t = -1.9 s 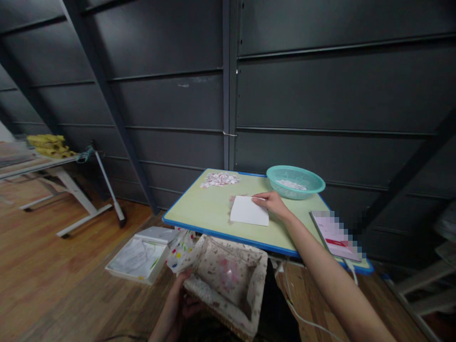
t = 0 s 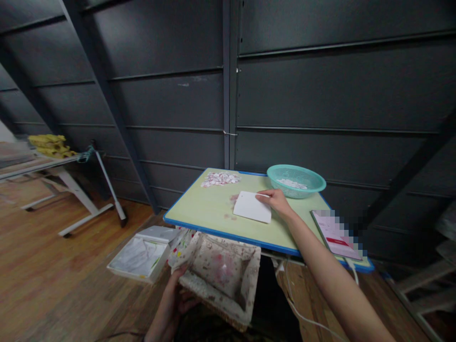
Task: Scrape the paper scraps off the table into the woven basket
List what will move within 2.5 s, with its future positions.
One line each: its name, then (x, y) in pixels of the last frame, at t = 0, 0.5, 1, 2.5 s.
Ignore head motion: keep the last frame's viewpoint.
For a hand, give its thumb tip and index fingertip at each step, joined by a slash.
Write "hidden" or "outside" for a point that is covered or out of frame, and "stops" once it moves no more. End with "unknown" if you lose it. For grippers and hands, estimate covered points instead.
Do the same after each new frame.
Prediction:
white plastic scraper: (252, 207) (245, 208) (253, 211) (243, 211)
right hand: (256, 197)/(254, 198) (249, 201)/(246, 199) (255, 202)/(253, 202) (247, 203)/(246, 203)

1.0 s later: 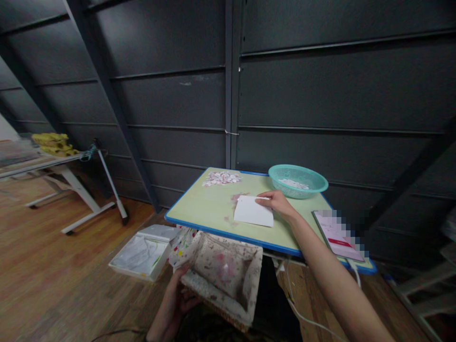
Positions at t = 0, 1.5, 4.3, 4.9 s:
white plastic scraper: (254, 211) (244, 210) (255, 205) (254, 203)

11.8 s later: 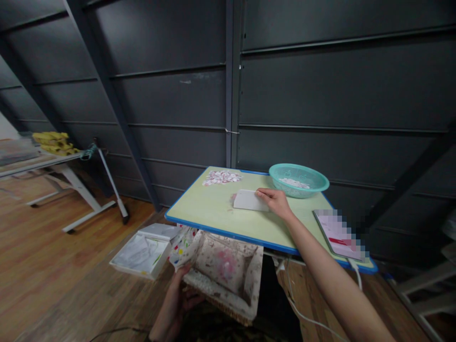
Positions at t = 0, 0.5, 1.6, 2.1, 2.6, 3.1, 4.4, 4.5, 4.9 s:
white plastic scraper: (251, 200) (252, 198) (256, 196) (256, 199) (259, 201) (256, 196) (264, 201) stops
right hand: (257, 194)/(254, 197) (259, 192)/(256, 194) (263, 190)/(259, 192) (263, 190)/(259, 192) (264, 190)/(260, 193) (264, 189)/(259, 191) (270, 190)/(266, 192) stops

